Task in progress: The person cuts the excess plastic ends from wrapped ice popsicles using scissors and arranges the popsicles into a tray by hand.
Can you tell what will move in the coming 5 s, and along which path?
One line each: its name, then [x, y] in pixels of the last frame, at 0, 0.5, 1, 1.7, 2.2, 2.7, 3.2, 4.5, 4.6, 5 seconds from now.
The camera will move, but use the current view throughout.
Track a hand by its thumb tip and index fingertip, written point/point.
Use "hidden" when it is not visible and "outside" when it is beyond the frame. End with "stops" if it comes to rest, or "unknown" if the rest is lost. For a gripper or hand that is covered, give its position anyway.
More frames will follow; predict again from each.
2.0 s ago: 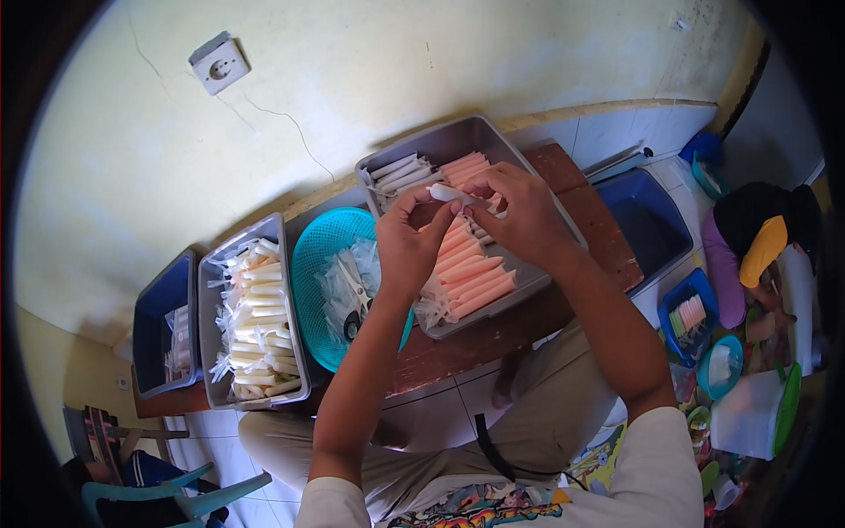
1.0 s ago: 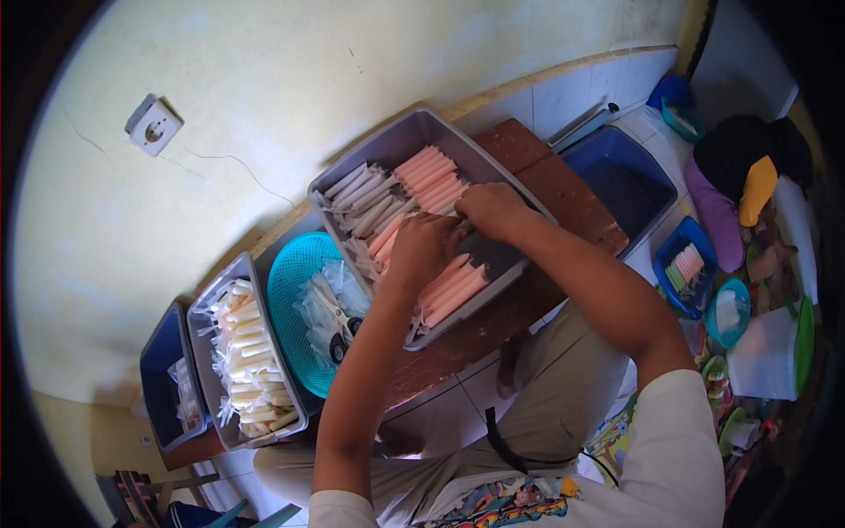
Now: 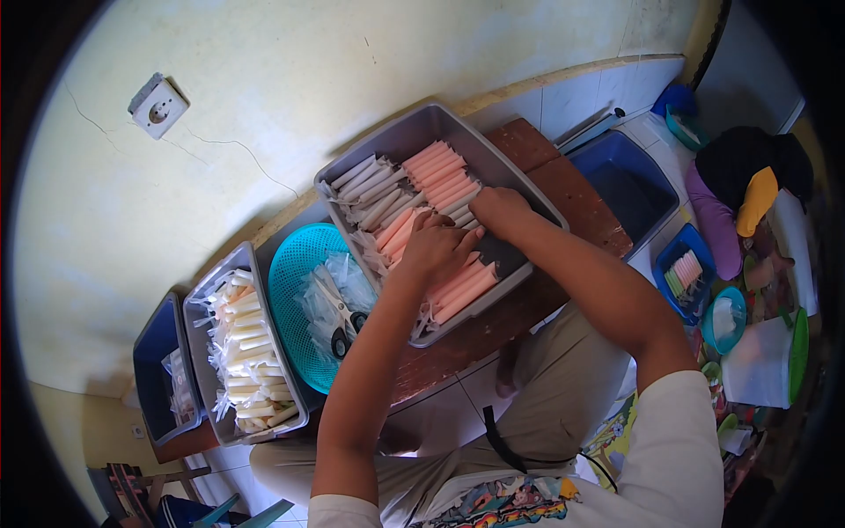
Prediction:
grey wrapped ice popsicle: hidden hidden hidden [390, 210] [384, 205] [387, 207] [391, 203] [278, 303] [286, 304] [285, 300]
left hand: [480, 234]/[465, 243] [477, 230]/[463, 241] [446, 207]/[445, 208] [367, 213]/[365, 202] [370, 218]/[369, 208] [366, 220]/[370, 215] [370, 216]/[372, 207] [283, 301]/[264, 282] [286, 304]/[267, 287] [294, 306]/[280, 292]
right hand: [485, 215]/[483, 213] [486, 215]/[484, 215] [473, 214]/[464, 200] [407, 199]/[401, 183] [397, 206]/[385, 195] [397, 208]/[389, 198] [402, 201]/[400, 191] [299, 311]/[289, 294] [299, 310]/[289, 294] [297, 305]/[286, 287]

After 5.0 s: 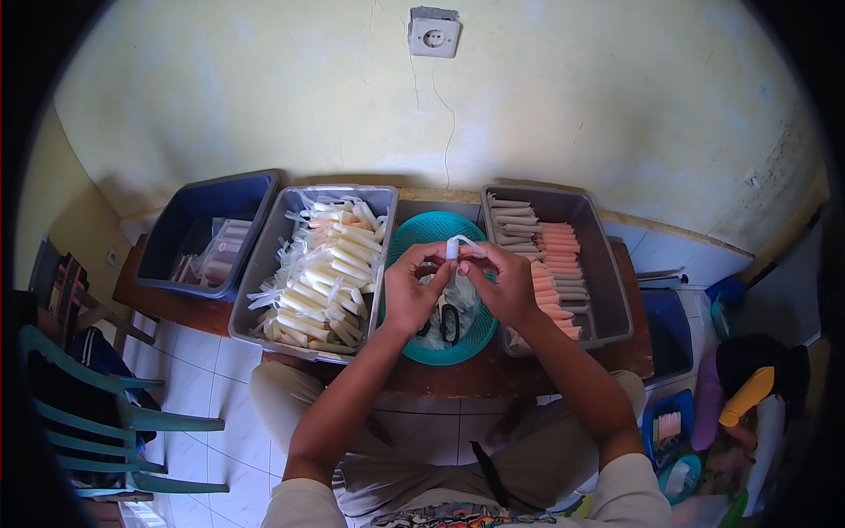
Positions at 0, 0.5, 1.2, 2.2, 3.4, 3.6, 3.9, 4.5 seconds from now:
grey wrapped ice popsicle: [450, 255] [448, 268] [438, 269] [414, 266] [406, 271] [403, 267] [396, 252] [411, 266]
black-handled scissors: [441, 306] [441, 306] [441, 306] [441, 306] [437, 289] [441, 288] [447, 287] [452, 295]
left hand: [451, 264]/[448, 246] [446, 277]/[448, 258] [433, 279]/[439, 259] [413, 277]/[414, 257] [404, 283]/[402, 264] [400, 280]/[400, 260] [393, 263]/[393, 245] [402, 274]/[408, 254]
right hand: [462, 264]/[462, 246] [468, 257]/[465, 247] [488, 244]/[480, 242] [476, 276]/[486, 244] [427, 322]/[449, 293] [432, 319]/[449, 283] [433, 329]/[448, 275] [446, 338]/[445, 274]

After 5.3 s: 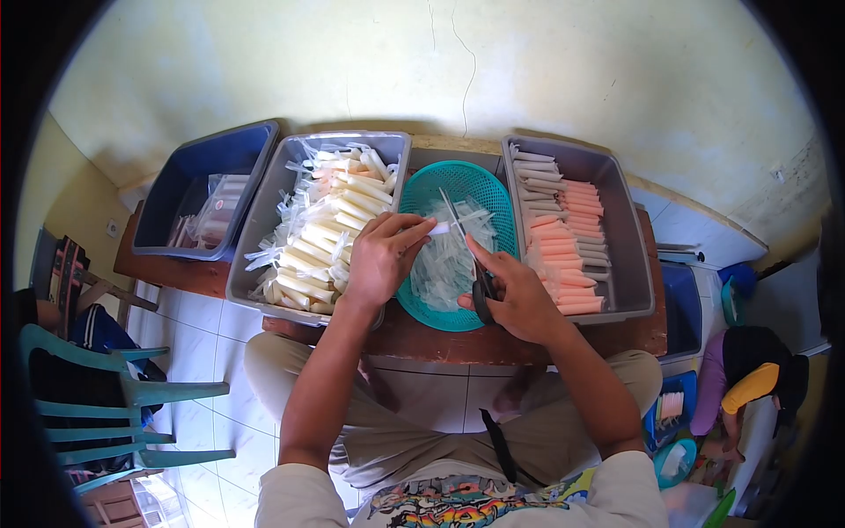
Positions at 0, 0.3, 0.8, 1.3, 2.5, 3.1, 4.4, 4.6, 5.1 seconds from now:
grey wrapped ice popsicle: [431, 227] [433, 230] [432, 230] [425, 221] [429, 226] [428, 222] [619, 229] [621, 232] [601, 256]
black-handled scissors: [473, 259] [471, 258] [470, 263] [466, 246] [445, 257] [443, 258] [598, 260] stops
right hand: [461, 306]/[468, 236] [457, 307]/[467, 238] [460, 307]/[465, 243] [452, 289]/[467, 226] [442, 277]/[453, 237] [437, 280]/[454, 241] [619, 243]/[626, 226] [626, 246]/[630, 231] [612, 256]/[605, 254]

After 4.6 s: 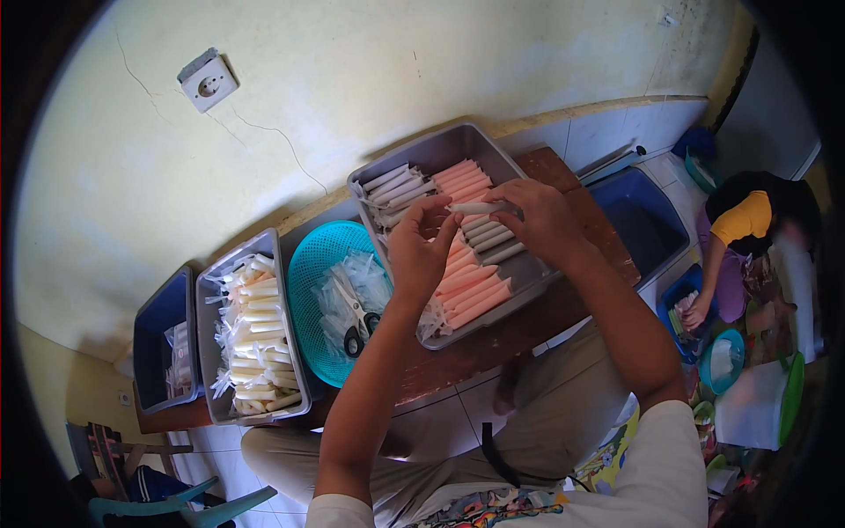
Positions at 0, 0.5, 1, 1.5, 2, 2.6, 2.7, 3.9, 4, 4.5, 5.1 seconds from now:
grey wrapped ice popsicle: [478, 207] [494, 233] [495, 241] [494, 242] [492, 243] [494, 242] [494, 241] [486, 245] stops
left hand: [458, 216]/[450, 203] [488, 242]/[481, 230] [494, 250]/[485, 251] [486, 259]/[481, 262] [484, 260]/[483, 261] [486, 260]/[484, 261] [486, 258]/[483, 257] [386, 196]/[387, 184] [385, 196]/[387, 185] [383, 201]/[386, 197] [384, 197]/[390, 188]
right hand: [496, 217]/[492, 198] [509, 224]/[504, 225] [510, 230]/[508, 232] [507, 231]/[506, 233] [510, 233]/[509, 236] [510, 230]/[510, 232] [512, 232]/[510, 233] [425, 191]/[419, 175] stops

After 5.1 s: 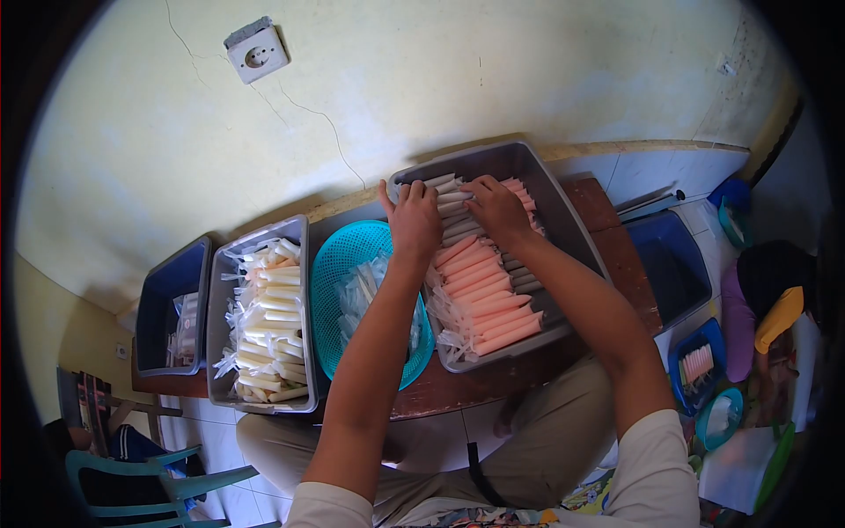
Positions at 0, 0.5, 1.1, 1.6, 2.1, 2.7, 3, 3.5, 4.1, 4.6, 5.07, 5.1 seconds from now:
grey wrapped ice popsicle: [453, 197] [467, 203] [384, 255] [326, 288] [328, 302] [347, 313] [342, 312] [313, 304] [308, 314] [310, 315] [306, 310] [305, 309]
black-handled scissors: [382, 330] [382, 330] [382, 330] [382, 330] [382, 330] [382, 330] [382, 330] [382, 330] [366, 319] [372, 311] [367, 310] [365, 310]
left hand: [427, 204]/[434, 196] [443, 208]/[448, 198] [367, 255]/[359, 231] [325, 289]/[303, 257] [342, 310]/[332, 291] [355, 322]/[346, 303] [347, 323]/[338, 301] [310, 319]/[306, 299] [305, 329]/[302, 312] [307, 327]/[303, 311] [302, 323]/[300, 307] [301, 323]/[299, 307]
right hand: [467, 204]/[464, 190] [477, 207]/[478, 191] [401, 259]/[392, 238] [348, 305]/[339, 283] [344, 295]/[340, 271] [358, 276]/[361, 271] [361, 273]/[361, 268] [347, 276]/[346, 270] [364, 348]/[380, 324] [372, 346]/[383, 305] [368, 348]/[377, 308] [368, 348]/[376, 306]

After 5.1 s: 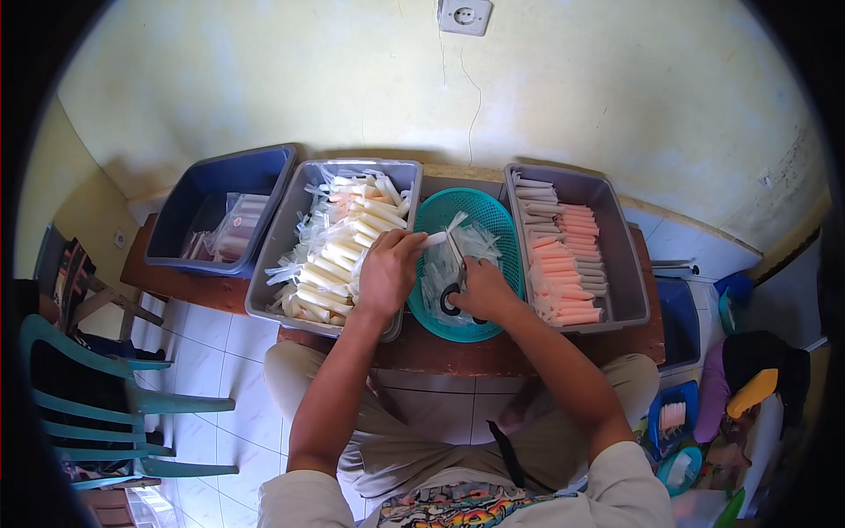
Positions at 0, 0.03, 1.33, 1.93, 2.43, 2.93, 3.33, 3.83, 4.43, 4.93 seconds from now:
grey wrapped ice popsicle: [430, 240] [429, 239] [440, 242] [438, 241] [436, 244] [436, 241] [434, 243] [439, 240] [459, 242] [550, 240]
black-handled scissors: [459, 265] [460, 264] [480, 272] [478, 273] [477, 277] [473, 265] [463, 270] [456, 270] [472, 282] hidden
left hand: [416, 252]/[422, 237] [415, 251]/[421, 236] [421, 249]/[431, 232] [417, 253]/[429, 234] [415, 254]/[427, 236] [417, 249]/[427, 233] [417, 250]/[425, 235] [423, 252]/[431, 234] [452, 258]/[454, 238] [548, 255]/[546, 237]
right hand: [450, 300]/[466, 267] [452, 299]/[467, 265] [472, 309]/[474, 251] [471, 310]/[474, 253] [464, 315]/[472, 259] [455, 299]/[477, 250] [448, 298]/[471, 258] [453, 301]/[467, 265] [469, 280]/[472, 249] [551, 260]/[557, 245]

